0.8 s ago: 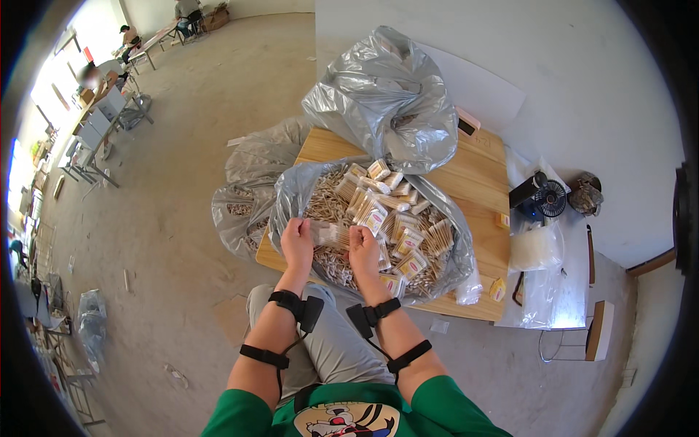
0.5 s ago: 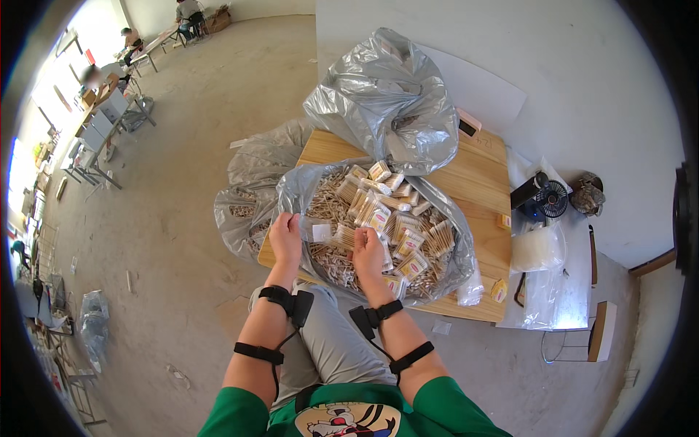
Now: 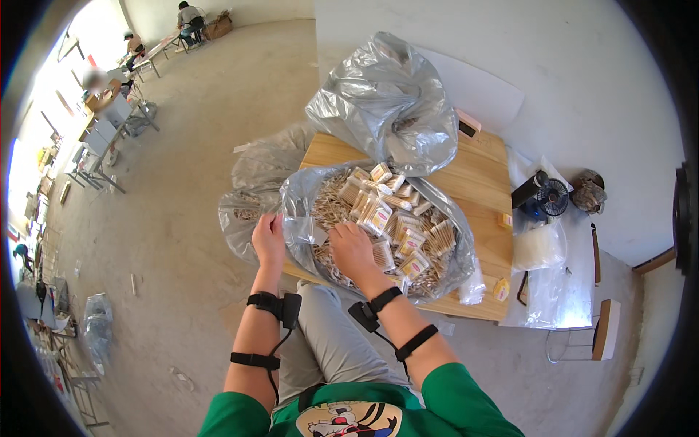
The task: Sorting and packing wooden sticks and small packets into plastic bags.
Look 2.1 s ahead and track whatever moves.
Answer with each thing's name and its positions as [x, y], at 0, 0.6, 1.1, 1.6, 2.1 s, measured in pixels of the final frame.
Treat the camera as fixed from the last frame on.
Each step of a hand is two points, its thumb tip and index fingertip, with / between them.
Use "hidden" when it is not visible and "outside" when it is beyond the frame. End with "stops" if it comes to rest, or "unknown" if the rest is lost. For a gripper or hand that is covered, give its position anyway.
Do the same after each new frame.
small clear plastic bag: [303, 231] [292, 236] [316, 236] [383, 262] [440, 286]
left hand: [279, 217]/[275, 223] [267, 227]/[268, 237] [292, 225]/[295, 233] [366, 247]/[365, 256] [429, 289]/[424, 288]
right hand: [334, 244]/[336, 235] [324, 238]/[323, 235] [474, 283]/[478, 283] [498, 302]/[499, 299] [455, 310]/[461, 302]

